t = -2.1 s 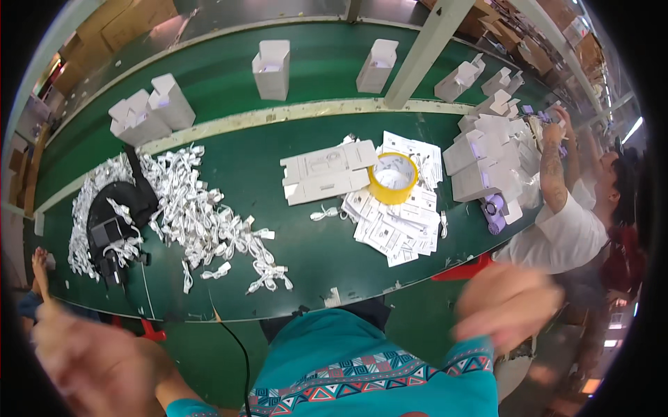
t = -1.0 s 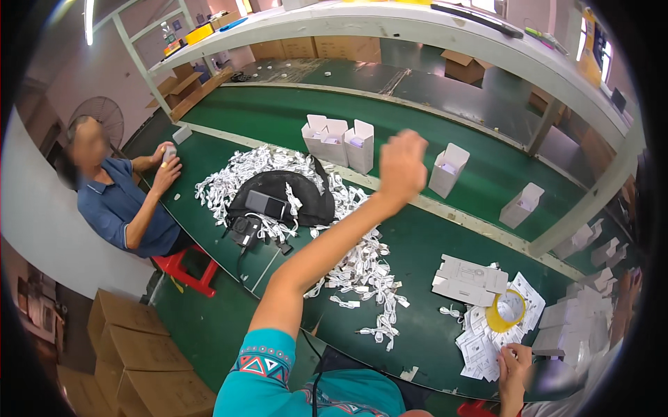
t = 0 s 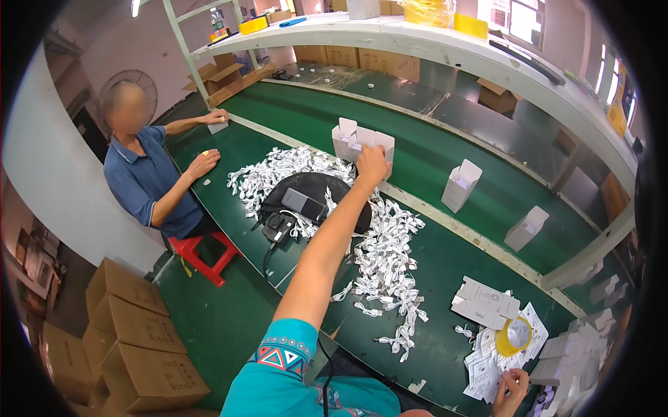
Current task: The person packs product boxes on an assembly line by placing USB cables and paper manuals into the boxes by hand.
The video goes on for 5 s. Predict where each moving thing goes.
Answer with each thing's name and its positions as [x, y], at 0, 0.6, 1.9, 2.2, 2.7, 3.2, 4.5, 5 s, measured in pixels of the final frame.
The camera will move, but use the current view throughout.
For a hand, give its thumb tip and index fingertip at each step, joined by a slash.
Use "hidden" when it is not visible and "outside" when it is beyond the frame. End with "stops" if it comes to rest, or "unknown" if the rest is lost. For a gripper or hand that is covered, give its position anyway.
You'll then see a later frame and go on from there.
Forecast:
white product box: [364, 147] [510, 228] [536, 260] stops
white product box: [382, 153] [518, 256] [545, 282] stops
white product box: [460, 187] [460, 187] [444, 205] [448, 250] [478, 268] [478, 268] [476, 267] [473, 259]
paper manual: hidden hidden [516, 371] [518, 366] [525, 343] [513, 304] [475, 251] hidden
left hand: [391, 164]/[383, 155] [520, 276]/[521, 257] [450, 202]/[446, 188] [448, 255]/[450, 236] [401, 411]/[422, 406] outside [461, 265]/[469, 254] [459, 250]/[462, 244]
right hand: [503, 380]/[506, 374] [502, 382]/[506, 374] [509, 384]/[511, 385] [514, 380]/[521, 375] [538, 354]/[541, 351] [519, 315]/[527, 311] [487, 268]/[483, 261] [475, 271]/[474, 265]

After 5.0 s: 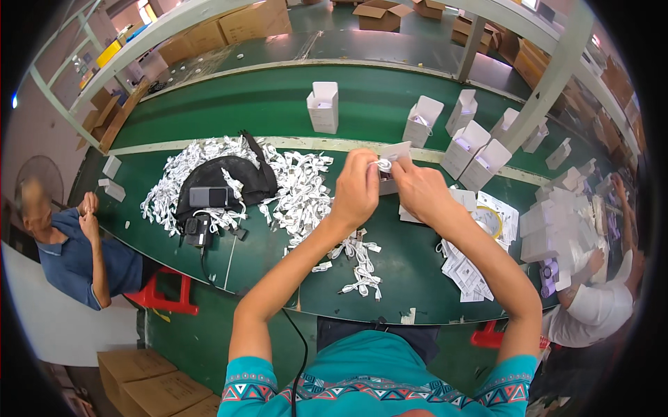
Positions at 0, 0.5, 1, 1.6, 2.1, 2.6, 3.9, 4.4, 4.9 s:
white product box: [390, 171] [397, 165] [362, 58] [309, 75] stops
white product box: [324, 107] [324, 107] [324, 107] [295, 107] [382, 138] [406, 149] [389, 148] [396, 152] [275, 107]
white product box: [421, 122] [421, 122] [421, 122] [428, 133] [438, 151] stops
left hand: [375, 169]/[374, 162] [383, 169]/[383, 161] [353, 77]/[344, 68] [282, 96]/[277, 84] [360, 123]/[360, 112] [385, 208]/[381, 203] [389, 166]/[390, 140] [393, 172]/[398, 134] [278, 111]/[271, 91]
right hand: [405, 183]/[401, 177] [398, 186]/[393, 175] [403, 123]/[421, 79] [430, 144]/[436, 123] [485, 242]/[475, 251] [494, 275]/[502, 253] [471, 184]/[475, 170] [399, 169]/[397, 155] [490, 277]/[501, 257]

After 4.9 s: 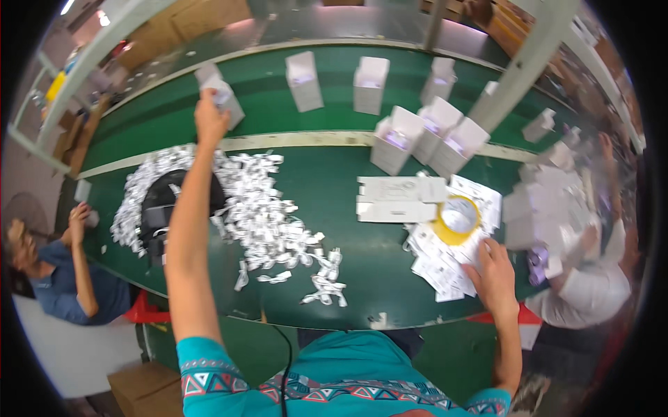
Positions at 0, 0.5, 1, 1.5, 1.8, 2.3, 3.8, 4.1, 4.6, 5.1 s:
white product box: [224, 104] [142, 110] stops
white product box: [304, 82] [304, 82] [304, 82] [258, 95] [240, 95] [247, 95] [150, 121] stops
white product box: [369, 85] [369, 85] [369, 85] [369, 85] [369, 85] [369, 85] [369, 85] [369, 85] [240, 94] [225, 98]
paper manual: hidden [491, 267] [437, 159] [272, 65] [263, 87] hidden hidden hidden hidden hidden
paper manual: hidden hidden hidden hidden hidden hidden [467, 213] [425, 184] [265, 69] [258, 102]
coiled white USB cable: hidden hidden hidden hidden hidden hidden [271, 131] [252, 81] hidden hidden
left hand: [224, 110]/[213, 91] [297, 201]/[287, 193] [268, 76]/[264, 74] [273, 72]/[266, 70] [256, 85]/[252, 72] [253, 108]/[245, 102] [275, 117]/[274, 118] [262, 72]/[258, 72] [275, 98]/[268, 93] [256, 111]/[253, 94]
right hand: [470, 268]/[481, 246] [496, 270]/[494, 258] [462, 162]/[457, 157] [284, 61]/[277, 55] [278, 89]/[272, 89] [277, 107]/[273, 105] [497, 222]/[495, 212] [450, 185]/[444, 177] [284, 63]/[277, 59] [265, 111]/[266, 109]

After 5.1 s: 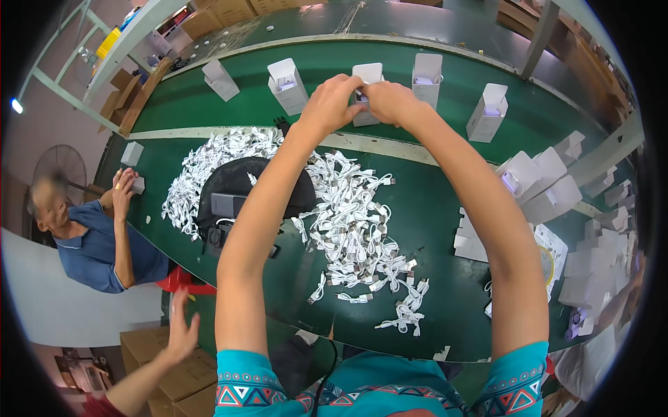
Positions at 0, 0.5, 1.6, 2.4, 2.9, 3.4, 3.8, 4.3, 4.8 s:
white product box: [366, 95] [361, 96] [206, 105] stops
white product box: [426, 81] [426, 81] [395, 79] [381, 96] [373, 95] [259, 96] stops
white product box: [486, 113] [486, 113] [486, 113] [486, 113] [486, 113] [486, 113] [486, 113] [384, 104] [372, 99]
paper manual: hidden hidden [568, 313] [378, 89] hidden hidden hidden hidden hidden
paper manual: hidden hidden hidden hidden hidden hidden hidden [542, 224] [361, 80]
left hand: [361, 106]/[361, 86] [343, 108]/[341, 75] [380, 63]/[379, 60] [388, 109]/[382, 73] [367, 103]/[364, 80] [364, 167]/[366, 163] [383, 73]/[381, 67] [388, 91]/[371, 73] [378, 106]/[369, 85]
right hand: [370, 108]/[370, 105] [492, 387]/[451, 368] [559, 323]/[561, 317] [393, 100]/[388, 91] [423, 185]/[420, 182] [529, 320]/[544, 301] [531, 318]/[532, 311] [559, 236]/[559, 231] [382, 91]/[380, 89]

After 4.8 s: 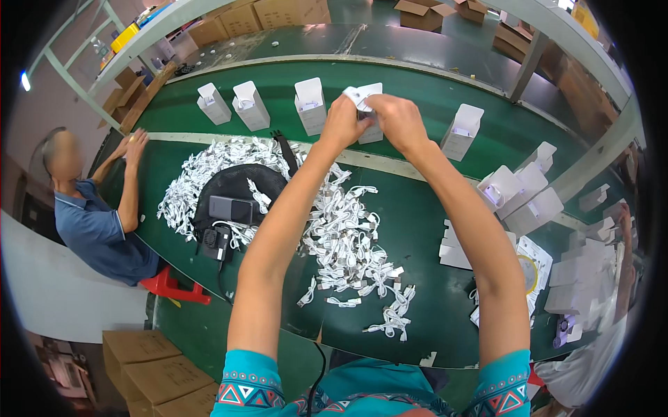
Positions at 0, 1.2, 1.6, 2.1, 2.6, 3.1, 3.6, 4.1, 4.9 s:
white product box: [367, 115] [338, 110] [327, 110] [330, 110] [318, 112] [293, 109] stops
white product box: [461, 132] [461, 132] [461, 132] [461, 132] [461, 132] [461, 132] [461, 132] [376, 119] [362, 114]
paper manual: [358, 98] [345, 172] [343, 159] [323, 108] hidden hidden hidden hidden hidden
paper manual: hidden hidden hidden hidden hidden hidden [510, 321] [396, 119] hidden
left hand: [372, 123]/[365, 104] [343, 118]/[334, 102] [333, 119]/[323, 101] [332, 120]/[325, 94] [318, 121]/[310, 108] [341, 191]/[335, 184] [358, 105]/[354, 102] [377, 130]/[371, 111] [351, 121]/[350, 103]
right hand: [377, 110]/[375, 108] [349, 170]/[357, 167] [348, 153]/[349, 152] [332, 116]/[328, 104] [364, 192]/[348, 195] [510, 340]/[517, 326] [517, 328]/[517, 321] [426, 128]/[420, 118] [431, 184]/[420, 167]

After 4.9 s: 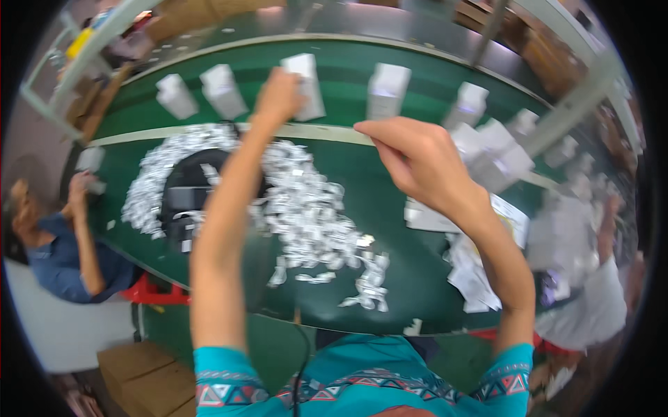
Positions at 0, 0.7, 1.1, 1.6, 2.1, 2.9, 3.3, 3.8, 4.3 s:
white product box: [303, 87] [249, 91] stops
white product box: [387, 92] [387, 92] [387, 92] [387, 92] [333, 99] [314, 96] [292, 92] [269, 92] [269, 92]
paper manual: hidden [492, 277] [513, 269] [540, 227] [317, 80] hidden hidden hidden hidden
paper manual: hidden hidden hidden hidden hidden hidden hidden [492, 272] [519, 275]
coiled white USB cable: hidden hidden hidden hidden hidden hidden hidden [315, 192] [342, 72]
left hand: [295, 98]/[292, 81] [309, 191]/[314, 182] [323, 188]/[327, 179] [327, 72]/[326, 65] [335, 97]/[330, 87] [317, 111]/[310, 98] [285, 96]/[278, 83] [316, 197]/[310, 191] [344, 76]/[337, 75]
right hand: [380, 145]/[366, 130] [501, 283]/[500, 272] [523, 279]/[524, 273] [540, 253]/[545, 246] [335, 88]/[328, 84] [355, 175]/[336, 166] [485, 406]/[458, 408] [499, 278]/[500, 267] [526, 281]/[527, 275]

